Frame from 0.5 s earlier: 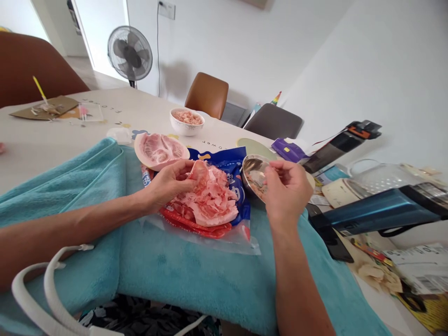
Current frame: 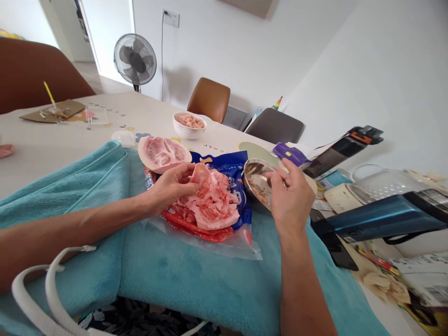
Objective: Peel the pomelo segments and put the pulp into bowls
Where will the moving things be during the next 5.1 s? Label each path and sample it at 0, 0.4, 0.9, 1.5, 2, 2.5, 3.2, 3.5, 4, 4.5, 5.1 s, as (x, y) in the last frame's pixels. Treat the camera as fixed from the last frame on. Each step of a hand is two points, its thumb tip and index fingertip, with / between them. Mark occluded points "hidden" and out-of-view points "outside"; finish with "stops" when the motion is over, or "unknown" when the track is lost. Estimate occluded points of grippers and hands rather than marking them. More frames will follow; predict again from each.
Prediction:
left hand: (202, 188)/(207, 173) (205, 187)/(209, 174) (208, 192)/(212, 175) (208, 191)/(212, 175) (207, 189)/(210, 174) (204, 185)/(207, 172) (202, 188)/(210, 170) (206, 191)/(213, 169) (207, 192)/(215, 181) (205, 188)/(211, 175) (208, 188)/(212, 173)
right hand: (276, 172)/(280, 159) (271, 170)/(277, 157) (208, 183)/(209, 181) (215, 188)/(213, 186) (214, 183)/(215, 184) (251, 174)/(250, 171) (218, 180)/(220, 174) (206, 184)/(210, 184) (213, 188)/(213, 189) (217, 179)/(210, 180) (212, 185)/(214, 186)

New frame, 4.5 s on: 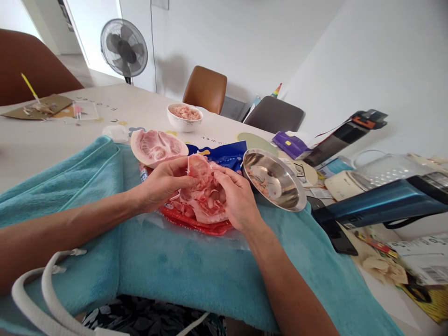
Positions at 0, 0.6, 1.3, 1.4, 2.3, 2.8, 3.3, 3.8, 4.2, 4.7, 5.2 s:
pink pomelo segment: (199, 170) (199, 171) (195, 167) (192, 167) (189, 167) (188, 167) (192, 173) (197, 178) (197, 177) (195, 173) (194, 174)
left hand: (202, 181)/(208, 167) (205, 181)/(209, 165) (202, 171)/(195, 173) (201, 171)/(193, 173) (200, 172)/(195, 173) (203, 168)/(198, 172) (205, 175)/(207, 173) (206, 182)/(215, 175) (207, 186)/(208, 181) unknown
right hand: (214, 171)/(207, 172) (209, 177)/(211, 179) (255, 163)/(250, 164) (278, 159)/(273, 159) (276, 164)/(277, 157) (252, 164)/(249, 163) (201, 187)/(204, 178) (206, 184)/(204, 179) (211, 184)/(205, 182) (206, 175)/(201, 178) (210, 180)/(208, 183)

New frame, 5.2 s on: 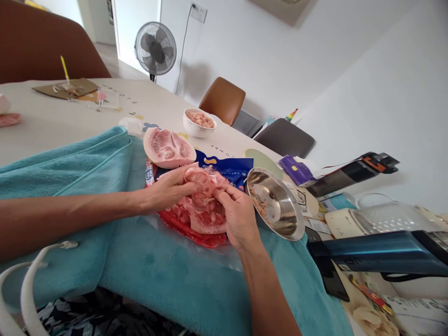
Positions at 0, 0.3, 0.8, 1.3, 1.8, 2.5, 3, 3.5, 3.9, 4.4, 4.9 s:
pink pomelo segment: (198, 181) (198, 179) (192, 174) (194, 173) (200, 182) (200, 185) (199, 180) (194, 175) stops
right hand: (213, 190)/(210, 193) (221, 194)/(217, 188) (263, 178)/(246, 178) (281, 185)/(276, 179) (201, 191)/(206, 184) (213, 193)/(206, 191) (215, 190)/(215, 188) (232, 185)/(231, 185) (282, 192)/(276, 189) (249, 184)/(245, 179) (208, 193)/(207, 194)

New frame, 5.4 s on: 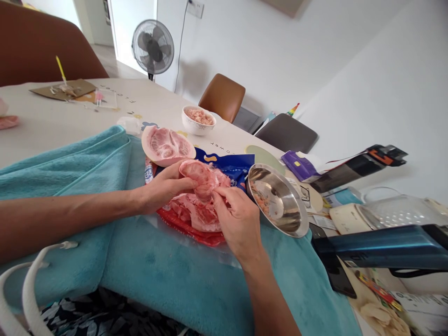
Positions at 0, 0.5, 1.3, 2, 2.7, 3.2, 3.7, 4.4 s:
left hand: (203, 186)/(211, 181) (200, 181)/(205, 178) (202, 185)/(208, 177) (208, 183)/(208, 171) (208, 187)/(207, 174) (201, 190)/(204, 172) (200, 192)/(207, 176) (204, 185)/(200, 165)
right hand: (218, 193)/(209, 194) (221, 186)/(219, 190) (277, 180)/(272, 185) (210, 194)/(202, 187) (206, 194)/(200, 202) (204, 196)/(196, 197) (204, 197)/(200, 206) (210, 189)/(207, 192)

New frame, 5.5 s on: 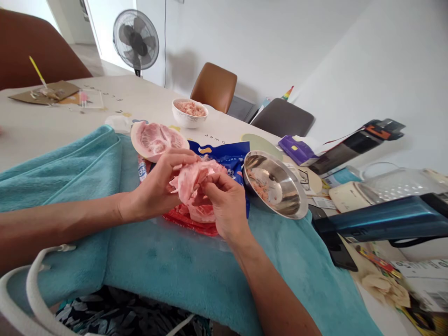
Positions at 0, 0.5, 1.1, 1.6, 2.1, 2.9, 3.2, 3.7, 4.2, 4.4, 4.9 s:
pink pomelo segment: (194, 180) (191, 171) (182, 157) (183, 157) (191, 172) (190, 170) (190, 168) (194, 175) stops
left hand: (197, 194)/(196, 165) (200, 183)/(190, 156) (195, 166)/(190, 153) (197, 169)/(195, 152) (202, 180)/(205, 160) (198, 181)/(202, 157) (194, 161)/(199, 153) (197, 180)/(206, 162) (188, 186)/(210, 175) (190, 187)/(212, 172) (201, 184)/(210, 174)
right hand: (202, 186)/(204, 189) (209, 182)/(208, 182) (217, 173)/(221, 179) (221, 174)/(216, 180) (204, 178)/(204, 178) (214, 177)/(209, 183) (211, 173)/(213, 171) (205, 179)/(207, 169) (195, 179)/(196, 171) (197, 178)/(196, 177) (203, 181)/(198, 175)

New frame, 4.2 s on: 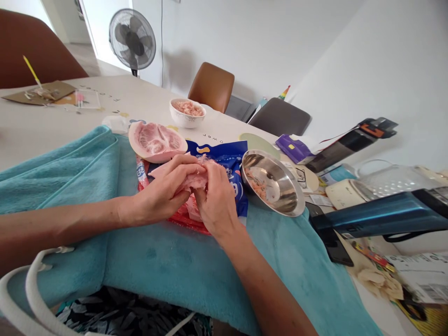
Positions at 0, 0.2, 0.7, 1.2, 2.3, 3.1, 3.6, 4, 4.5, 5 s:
pink pomelo segment: (193, 178) (193, 177) (192, 177) (191, 177) (192, 179) (193, 179) (189, 191) (185, 188) (185, 184) (186, 182)
left hand: (187, 186)/(208, 174) (189, 186)/(211, 171) (200, 184)/(209, 173) (200, 183)/(206, 174) (184, 188)/(203, 179) (198, 187)/(202, 181) (196, 194)/(192, 194) (197, 190)/(196, 191) (198, 183)/(183, 188) (193, 183)/(200, 185)
right hand: (194, 179)/(195, 171) (196, 177)/(195, 177) (201, 181)/(197, 175) (203, 182)/(198, 175) (199, 180)/(196, 171) (206, 181)/(204, 188) (197, 183)/(202, 192) (207, 175)/(205, 167) (219, 174)/(212, 168) (200, 183)/(195, 179)

